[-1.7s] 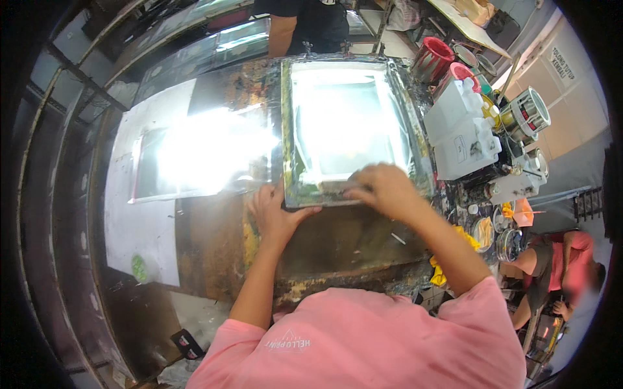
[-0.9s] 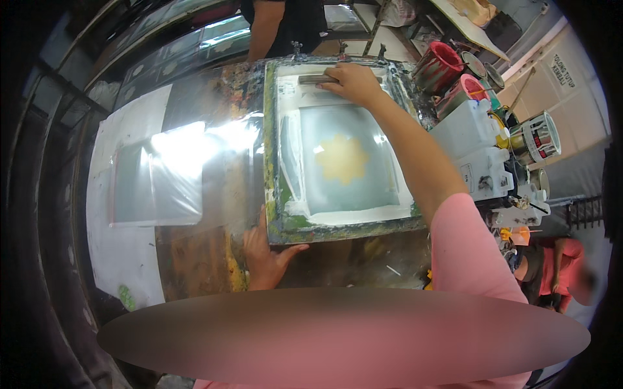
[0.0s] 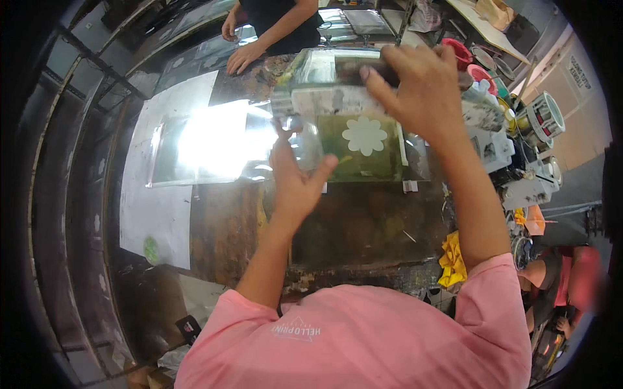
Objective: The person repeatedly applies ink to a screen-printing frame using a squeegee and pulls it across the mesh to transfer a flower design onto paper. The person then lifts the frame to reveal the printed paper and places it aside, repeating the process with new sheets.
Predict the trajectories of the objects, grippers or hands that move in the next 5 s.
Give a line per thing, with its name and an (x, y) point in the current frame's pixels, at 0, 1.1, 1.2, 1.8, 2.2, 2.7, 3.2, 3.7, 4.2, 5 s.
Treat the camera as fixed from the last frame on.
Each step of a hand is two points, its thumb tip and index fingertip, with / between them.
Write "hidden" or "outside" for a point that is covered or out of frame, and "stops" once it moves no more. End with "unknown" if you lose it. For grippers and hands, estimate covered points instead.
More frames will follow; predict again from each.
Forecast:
screen-printing frame: (380, 86) (363, 56) (364, 55) (367, 44) (382, 46) (365, 40) (358, 42) (361, 45) (365, 55) (368, 125)
wooden squeegee: (385, 72) (380, 27) (380, 27) (381, 17) hidden hidden hidden hidden hidden (374, 169)
clear plastic sheet: hidden (250, 140) (251, 141) (286, 119) (360, 132) (368, 130) (340, 135) (340, 137) (348, 141) hidden
left hand: (334, 164)/(287, 129) (286, 155)/(275, 139) (318, 158)/(306, 140) (338, 147)/(320, 136) (412, 199)/(390, 146) (422, 209)/(406, 155) (377, 179)/(358, 150) (272, 156)/(232, 137) (404, 213)/(391, 166) (329, 208)/(300, 171)
right hand: (366, 75)/(390, 66) (364, 28)/(391, 24) (365, 28)/(391, 25) (351, 16)/(391, 32) (352, 10)/(387, 24) outside/(396, 5) outside/(396, 11) (354, 8)/(392, 18) (352, 0)/(399, 17) (360, 180)/(367, 166)

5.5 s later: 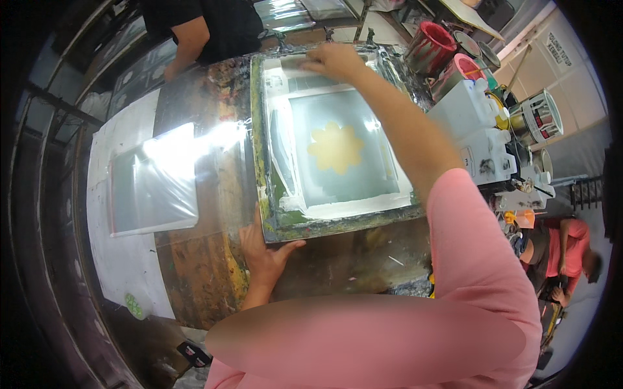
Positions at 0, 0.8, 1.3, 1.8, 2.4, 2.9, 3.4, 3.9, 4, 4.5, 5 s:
screen-printing frame: (333, 144) (356, 137) (332, 27) (318, 50) (326, 58) (336, 49) (322, 41) (333, 51) (338, 61) (339, 145) (338, 146)
wooden squeegee: (313, 62) (374, 138) (367, 76) (351, 3) (357, 11) hidden hidden hidden hidden (350, 211) (315, 76)
clear plastic sheet: hidden (347, 215) (330, 160) hidden hidden (139, 118) hidden hidden hidden hidden hidden
clear plastic sheet: hidden hidden hidden (156, 181) (211, 173) (325, 154) (329, 158) (329, 157) (334, 164) stops
left hand: (306, 243)/(256, 203) (271, 191)/(222, 157) (308, 199)/(269, 171) (137, 213)/(122, 207) (280, 185)/(264, 162) (390, 220)/(361, 162) (397, 226)/(371, 170) (393, 224)/(377, 171) (371, 195)/(329, 147) (308, 234)/(266, 200) (308, 243)/(263, 207)
right hand: (300, 69)/(313, 60) (342, 148)/(374, 129) outside (319, 1)/(368, 1) (319, 8)/(376, 12) outside/(369, 3) outside outside (313, 10)/(369, 15) (340, 226)/(344, 205) (305, 83)/(318, 74)

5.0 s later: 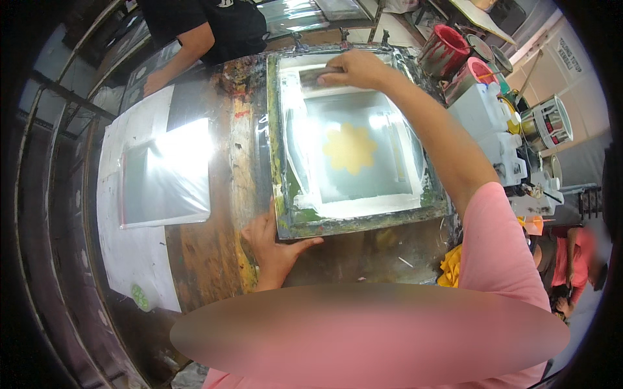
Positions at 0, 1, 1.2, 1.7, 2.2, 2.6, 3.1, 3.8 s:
screen-printing frame: (352, 146) (374, 125) (371, 79) (321, 38) (322, 50) (327, 36) (351, 51) (350, 55)
wooden squeegee: (331, 76) (377, 104) (369, 27) outside (371, 3) outside hidden hidden
clear plastic sheet: hidden (161, 183) (161, 183) (161, 183) (163, 182) (179, 184) (348, 157) (350, 164)
left hand: (319, 242)/(276, 204) (308, 198)/(236, 147) (322, 225)/(263, 187) (215, 175)/(196, 162) (203, 200)/(193, 188) (253, 196)/(233, 178) (413, 225)/(387, 169) (415, 226)/(394, 176)
right hand: (321, 83)/(334, 75) (352, 105)/(388, 89) (343, 26)/(371, 1) outside (362, 5)/outside outside outside outside

